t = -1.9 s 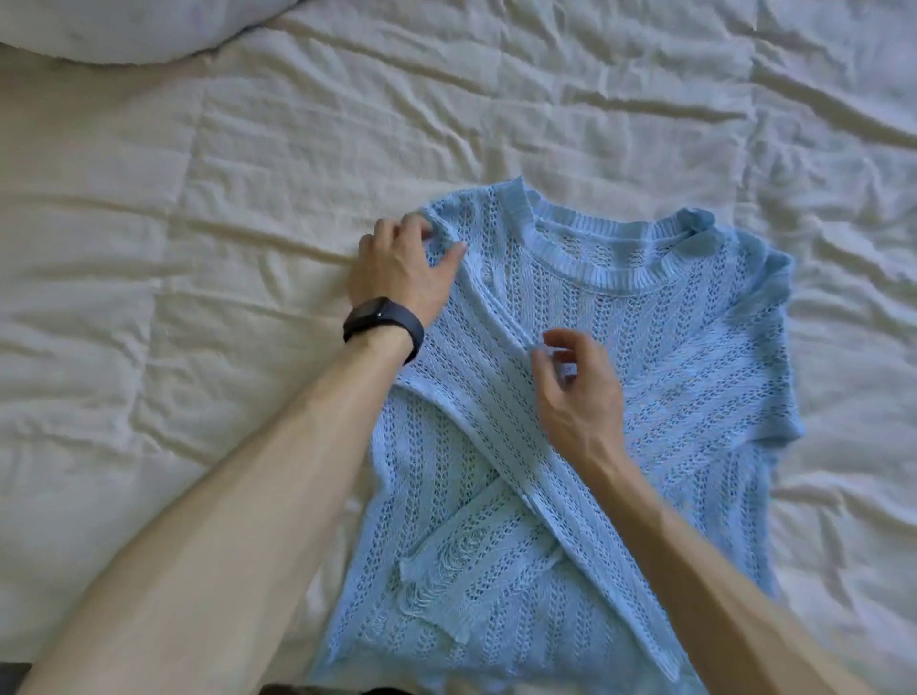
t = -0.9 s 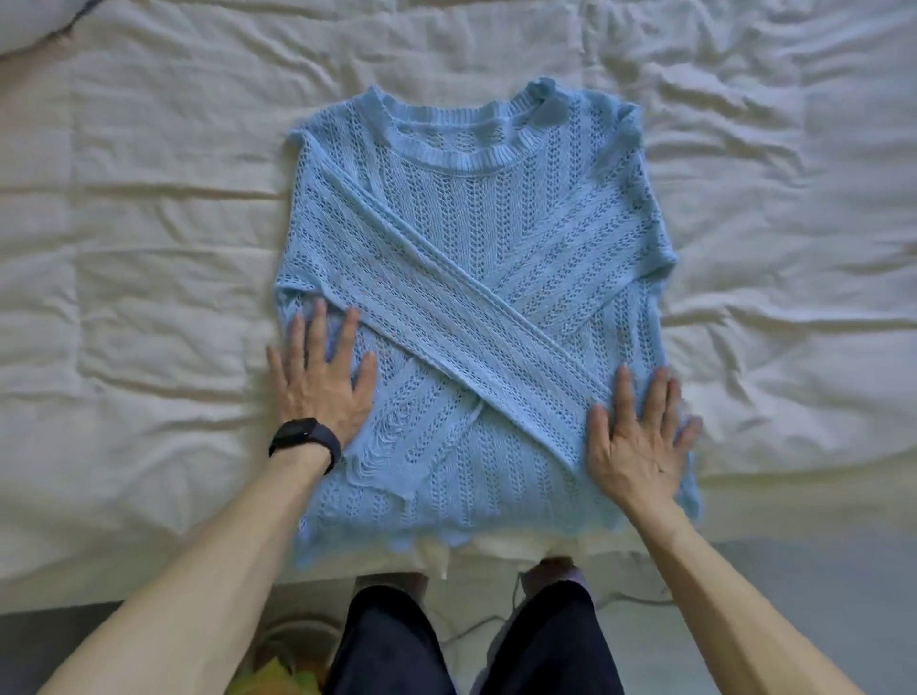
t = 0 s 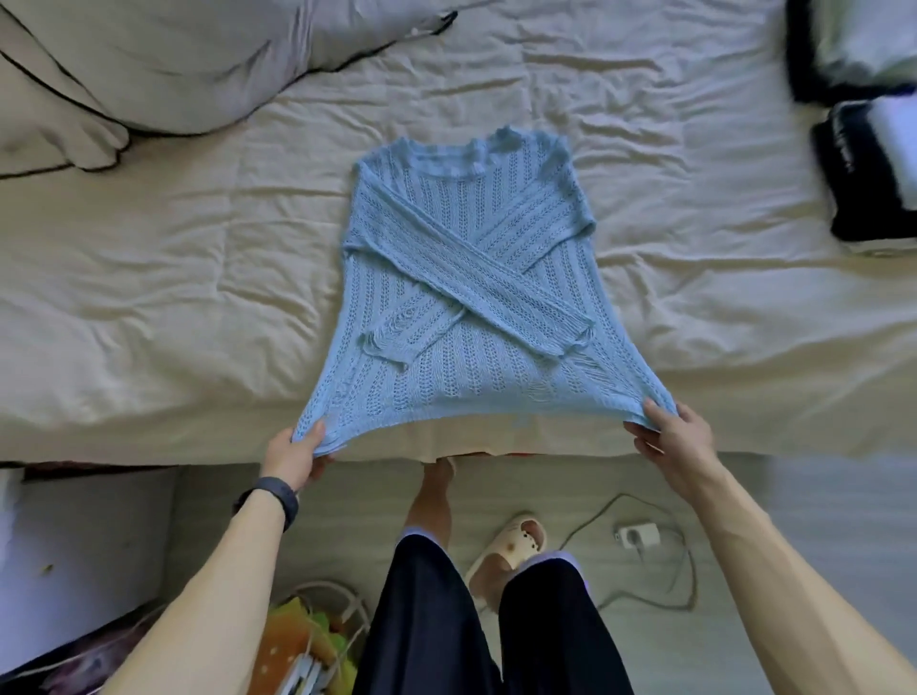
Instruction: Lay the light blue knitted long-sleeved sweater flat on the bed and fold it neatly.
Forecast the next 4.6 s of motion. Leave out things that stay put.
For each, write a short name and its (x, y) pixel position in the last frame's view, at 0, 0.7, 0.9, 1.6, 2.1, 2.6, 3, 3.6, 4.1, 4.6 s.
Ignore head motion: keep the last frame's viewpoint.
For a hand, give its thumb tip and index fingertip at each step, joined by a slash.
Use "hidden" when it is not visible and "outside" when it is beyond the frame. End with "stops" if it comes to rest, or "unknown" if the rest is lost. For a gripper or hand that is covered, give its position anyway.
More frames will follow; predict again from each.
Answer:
light blue knitted sweater: (473, 287) (469, 259) (466, 243) (468, 229) (469, 233) (472, 217) (467, 217) (461, 214) (464, 216) (471, 229)
left hand: (322, 424)/(325, 433) (291, 332)/(297, 329) (302, 236)/(306, 234) (374, 181)/(360, 160) (397, 167)/(392, 165) (417, 166)/(409, 143) (392, 241)/(375, 221) (321, 282)/(327, 274) (457, 242)/(440, 220) (409, 171)/(400, 172)
right hand: (645, 403)/(644, 400) (641, 295)/(640, 291) (615, 215)/(617, 212) (549, 154)/(559, 129) (531, 157)/(538, 156) (529, 150)/(538, 131) (526, 229)/(547, 204) (609, 267)/(605, 258) (507, 229)/(523, 208) (531, 161)/(535, 161)

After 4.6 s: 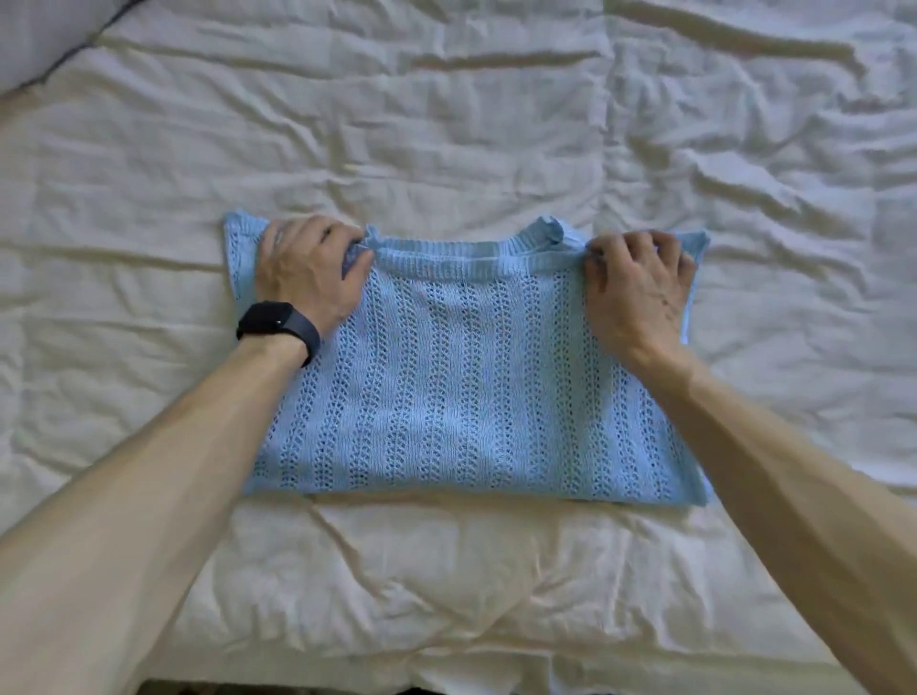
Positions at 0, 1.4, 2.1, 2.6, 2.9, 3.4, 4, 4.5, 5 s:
light blue knitted sweater: (473, 370) (440, 344) (474, 356) (347, 372) (318, 375) (293, 348) (336, 356) (346, 358) (356, 345)
left hand: (368, 250)/(353, 239) (633, 474)/(616, 397) (674, 475)/(672, 451) (327, 473)/(319, 467) (228, 483)/(221, 469) (255, 444)/(221, 384) (264, 246)/(258, 248) (280, 240)/(268, 243) (279, 222)/(258, 215)
right hand: (595, 255)/(598, 245) (691, 281)/(716, 259) (651, 294)/(669, 270) (386, 247)/(414, 202) (265, 276)/(286, 225) (312, 327)/(334, 301) (381, 422)/(451, 392) (404, 291)/(454, 302) (447, 233)/(467, 239)

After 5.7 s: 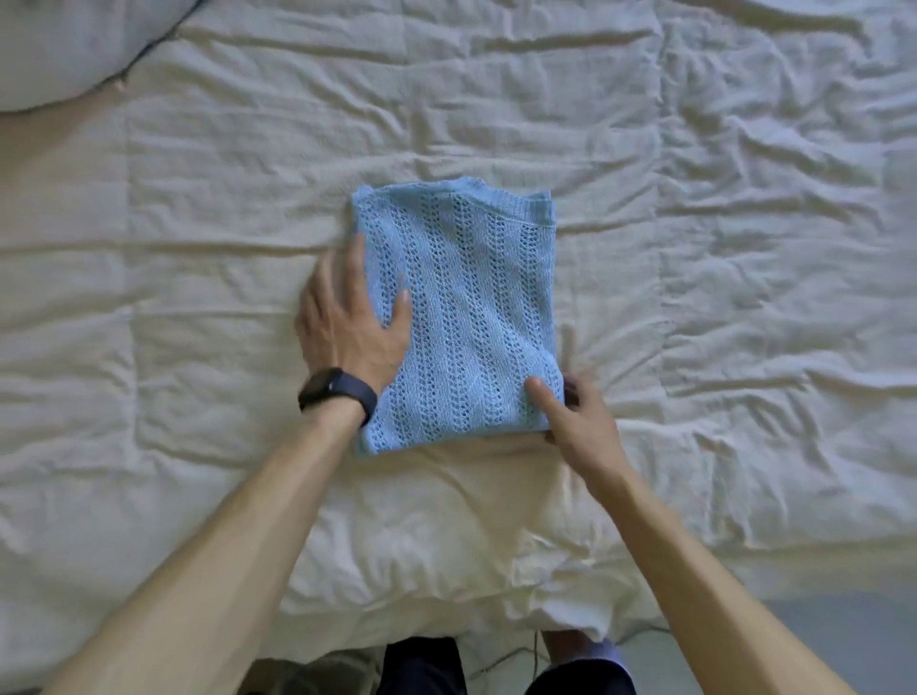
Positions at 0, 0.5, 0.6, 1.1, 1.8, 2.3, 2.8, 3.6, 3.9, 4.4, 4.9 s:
light blue knitted sweater: (458, 312) (463, 335) (472, 363) (534, 586) (508, 460) (508, 458) (514, 456) outside hidden hidden hidden
left hand: (402, 297)/(348, 248) (382, 417)/(378, 418) (377, 447)/(377, 449) (430, 689)/(390, 637) (398, 412)/(387, 434) (424, 435)/(395, 432) (431, 443)/(417, 416) unknown
right hand: (529, 378)/(538, 377) (538, 417)/(539, 419) (557, 436)/(559, 446) (651, 657)/(657, 611) (601, 400)/(602, 428) (585, 424)/(593, 413) (590, 446)/(587, 421) unknown

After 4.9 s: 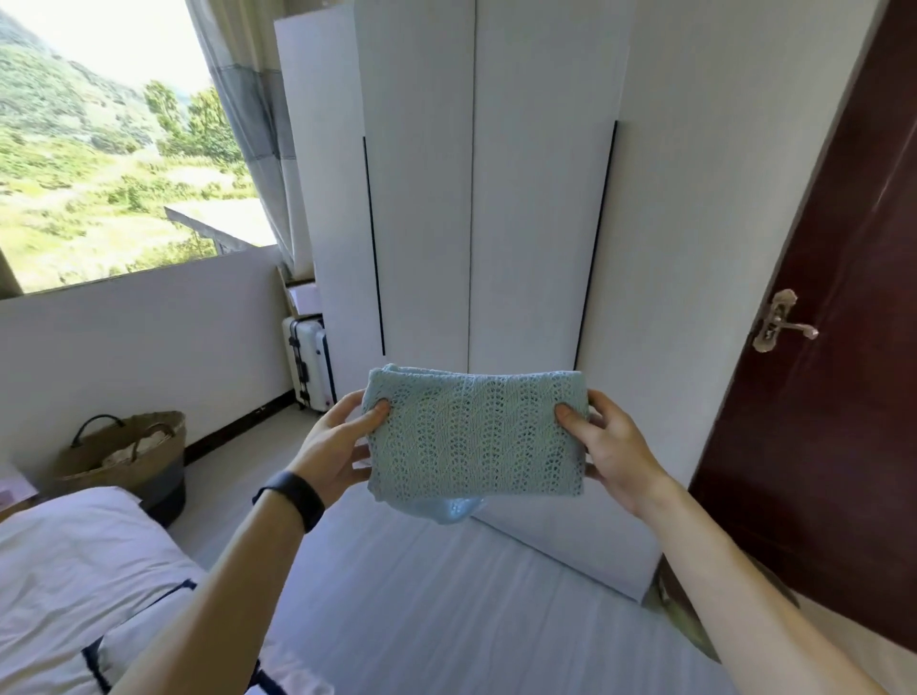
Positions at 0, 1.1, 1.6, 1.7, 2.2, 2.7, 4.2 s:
light blue knitted sweater: (476, 436) (461, 466) (322, 460) (303, 466) (226, 519) (170, 628) (154, 666)
left hand: (389, 406)/(392, 397) (433, 497)/(439, 504) (292, 474)/(290, 483) (275, 480)/(264, 489) (206, 534)/(205, 551) (174, 671)/(162, 682) (163, 642)/(123, 684)
right hand: (558, 405)/(557, 396) (468, 423)/(464, 429) (339, 423)/(334, 424) (315, 429)/(309, 429) (209, 483)/(193, 490) (127, 594)/(112, 606) (130, 645)/(107, 661)

